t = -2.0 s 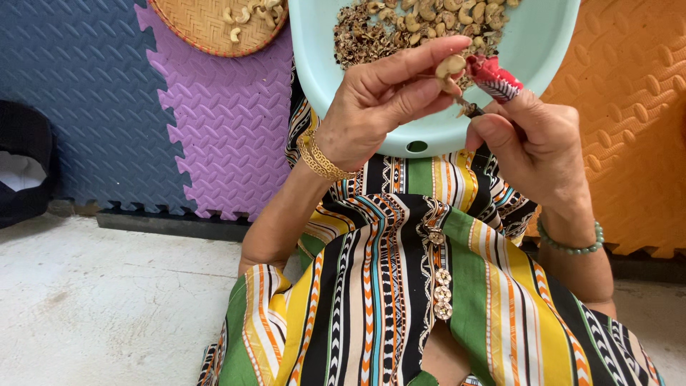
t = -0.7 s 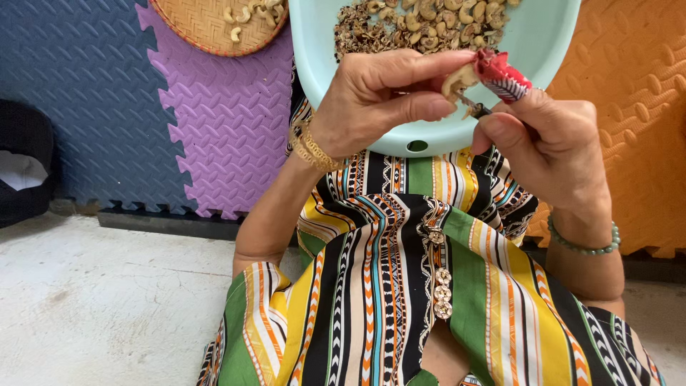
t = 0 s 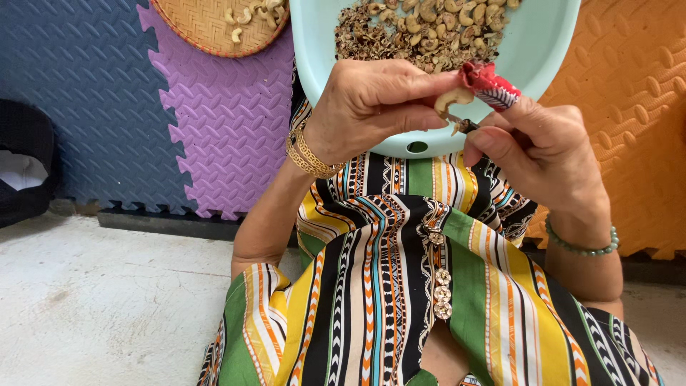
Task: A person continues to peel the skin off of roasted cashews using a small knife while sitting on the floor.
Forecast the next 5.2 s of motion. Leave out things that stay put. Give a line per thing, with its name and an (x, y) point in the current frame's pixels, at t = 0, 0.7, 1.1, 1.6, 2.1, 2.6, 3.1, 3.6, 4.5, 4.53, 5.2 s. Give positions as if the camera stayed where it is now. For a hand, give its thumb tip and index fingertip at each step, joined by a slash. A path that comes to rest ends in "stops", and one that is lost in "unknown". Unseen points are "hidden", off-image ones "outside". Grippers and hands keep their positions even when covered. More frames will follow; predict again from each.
small black-handled knife: (464, 125) (470, 107) (468, 115) (465, 102) (492, 94) (471, 102) (465, 100) (456, 100) (467, 93) (472, 93) (465, 99)
roasted cashew: (452, 100) (445, 93) (448, 92) (446, 91) (443, 69) (435, 54) (443, 58) (447, 63) (446, 60) (445, 60) (440, 73)
left hand: (444, 121)/(459, 73) (446, 112)/(453, 65) (446, 114)/(453, 64) (448, 110)/(452, 61) (440, 90)/(444, 66) (423, 65)/(436, 36) (423, 75)/(442, 43) (439, 93)/(446, 46) (439, 87)/(445, 48) (435, 86)/(444, 48) (431, 86)/(441, 58)
right hand: (477, 131)/(469, 85) (480, 112)/(471, 123) (475, 125)/(468, 133) (485, 104)/(466, 106) (499, 96)/(483, 73) (476, 108)/(471, 63) (468, 102)/(470, 57) (462, 108)/(469, 55) (477, 102)/(473, 68) (479, 102)/(478, 68) (474, 107)/(467, 73)

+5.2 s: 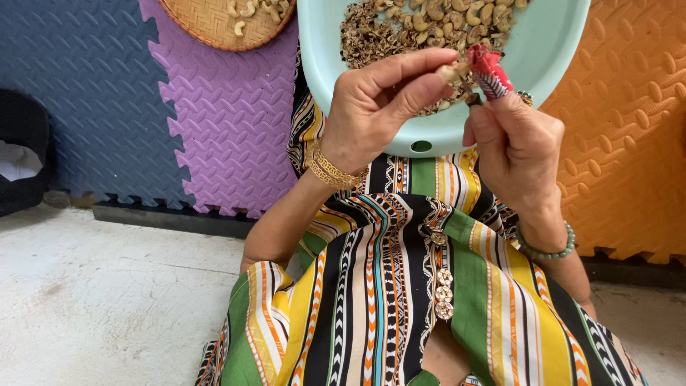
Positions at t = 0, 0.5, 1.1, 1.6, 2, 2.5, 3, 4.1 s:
small black-handled knife: (473, 99) (473, 96) (483, 98) (487, 110) (469, 110) (468, 109) (475, 109) (476, 100)
roasted cashew: (450, 72) (450, 71) (449, 68) (441, 74) (448, 83) (448, 92) (455, 96) (455, 78)
left hand: (440, 84)/(451, 56) (438, 79)/(451, 52) (435, 65)/(455, 47) (430, 66)/(446, 49) (434, 82)/(449, 57) (437, 88)/(451, 67) (442, 91)/(458, 71) (448, 95)/(458, 63)
right hand: (482, 107)/(476, 72) (483, 108)/(477, 123) (488, 107)/(477, 96) (489, 119)/(483, 73) (477, 116)/(471, 118) (477, 115)/(471, 119) (499, 108)/(478, 93) (484, 106)/(473, 87)

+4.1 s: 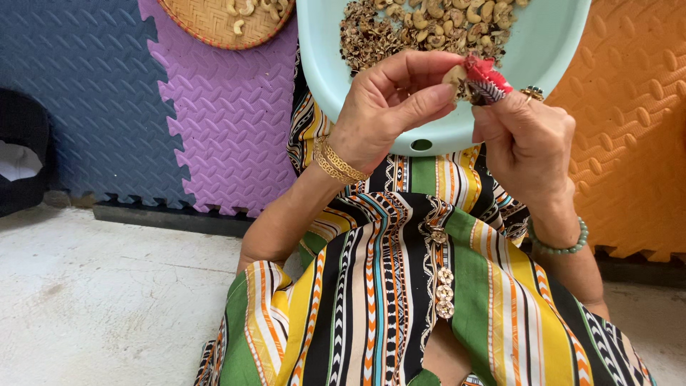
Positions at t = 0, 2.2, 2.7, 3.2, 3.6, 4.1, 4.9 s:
small black-handled knife: (477, 99) (482, 85) (499, 88) (515, 83) (529, 66) (496, 82) (492, 93)
roasted cashew: hidden hidden hidden hidden outside (479, 62) (482, 76)
left hand: (448, 93)/(458, 61) outside outside unknown
right hand: (485, 104)/(474, 86) (486, 87)/(478, 77) (473, 97)/(483, 98) (494, 90)/(493, 91) (526, 73)/(512, 103) (502, 86)/(499, 42) (499, 97)/(499, 49)

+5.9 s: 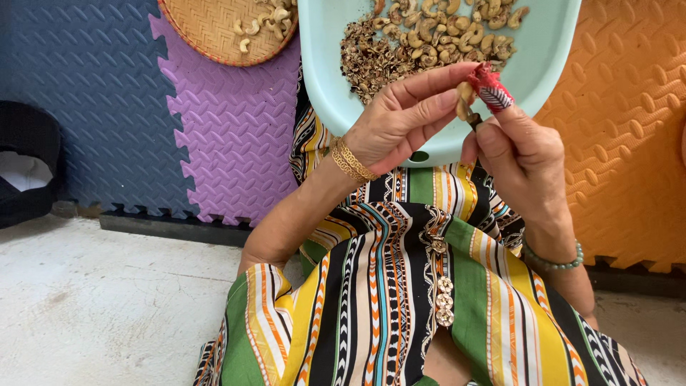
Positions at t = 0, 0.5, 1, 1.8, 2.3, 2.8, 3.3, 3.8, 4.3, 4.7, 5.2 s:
small black-handled knife: (474, 120) (471, 114) (471, 123) (474, 131) (471, 133) (474, 123) (508, 107) (469, 116) (466, 113) (468, 114) (474, 112)
roasted cashew: (464, 100) (457, 94) (457, 96) (459, 111) (454, 115) (458, 116) (447, 102) stops
left hand: (451, 102)/(470, 68) (447, 105)/(463, 64) (454, 114)/(463, 67) (453, 123)/(466, 85) (450, 128)/(462, 90) (452, 127)/(462, 89) (441, 116)/(457, 65) (441, 116)/(455, 71) (441, 112)/(455, 73) stops
right hand: (483, 125)/(476, 86) (480, 121)/(472, 81) (482, 128)/(472, 99) (484, 137)/(470, 135) (475, 140)/(466, 136) (481, 126)/(470, 113) (513, 107)/(496, 85) (480, 122)/(468, 141) (477, 121)/(465, 113) (480, 121)/(468, 110) (480, 117)/(470, 118)

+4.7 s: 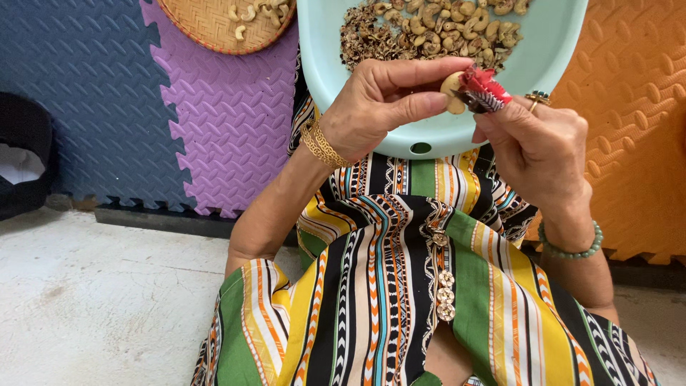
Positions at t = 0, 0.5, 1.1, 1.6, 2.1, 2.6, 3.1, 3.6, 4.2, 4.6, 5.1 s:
small black-handled knife: (474, 104) (480, 102) (500, 89) (491, 104) (485, 91) (484, 88) (498, 68) (507, 60) (535, 52) (537, 49) (503, 69)
roasted cashew: (452, 92) (457, 91) (460, 84) (456, 75) (463, 81) (459, 102) hidden hidden hidden hidden hidden
roasted cashew: hidden hidden hidden hidden hidden hidden hidden hidden (473, 38) (487, 27) (491, 34)
left hand: (447, 103)/(464, 64) (452, 102)/(467, 61) (454, 102)/(472, 54) (444, 91)/(465, 47) (447, 90)/(462, 56) (445, 110)/(459, 81) outside (421, 6)/(417, 6) (469, 41)/(483, 16) (478, 45)/(501, 2) (478, 61)/(502, 7)
right hand: (486, 111)/(474, 100) (486, 107)/(476, 108) (503, 93)/(495, 59) (498, 109)/(494, 70) (494, 98)/(475, 92) (479, 94)/(473, 69) (505, 69)/(504, 54) (512, 62)/(499, 34) (529, 57)/(529, 14) (536, 57)/(535, 6) (512, 77)/(515, 27)

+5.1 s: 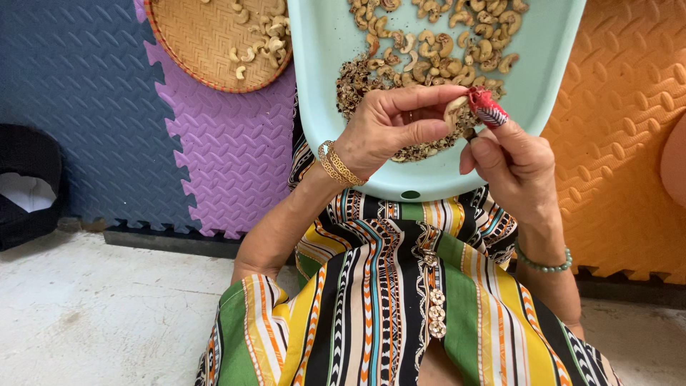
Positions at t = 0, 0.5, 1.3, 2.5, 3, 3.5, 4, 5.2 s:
small black-handled knife: (471, 134) (460, 140) (456, 129) (456, 129) (455, 185) (472, 205) (473, 172) (458, 131)
roasted cashew: (454, 112) (448, 119) (445, 119) (441, 120) (442, 179) (419, 187) (417, 156) (437, 115)
left hand: (446, 132)/(462, 91) (443, 143)/(454, 99) (446, 136)/(450, 99) (440, 132)/(444, 99) (440, 190)/(442, 165) (416, 195)/(420, 173) (413, 162)/(415, 139) (430, 123)/(445, 95)
right hand: (478, 141)/(476, 102) (469, 148)/(462, 154) (466, 140)/(457, 133) (467, 137)/(456, 135) (458, 191)/(451, 200) (475, 212)/(466, 197) (475, 180)/(467, 157) (464, 142)/(454, 126)

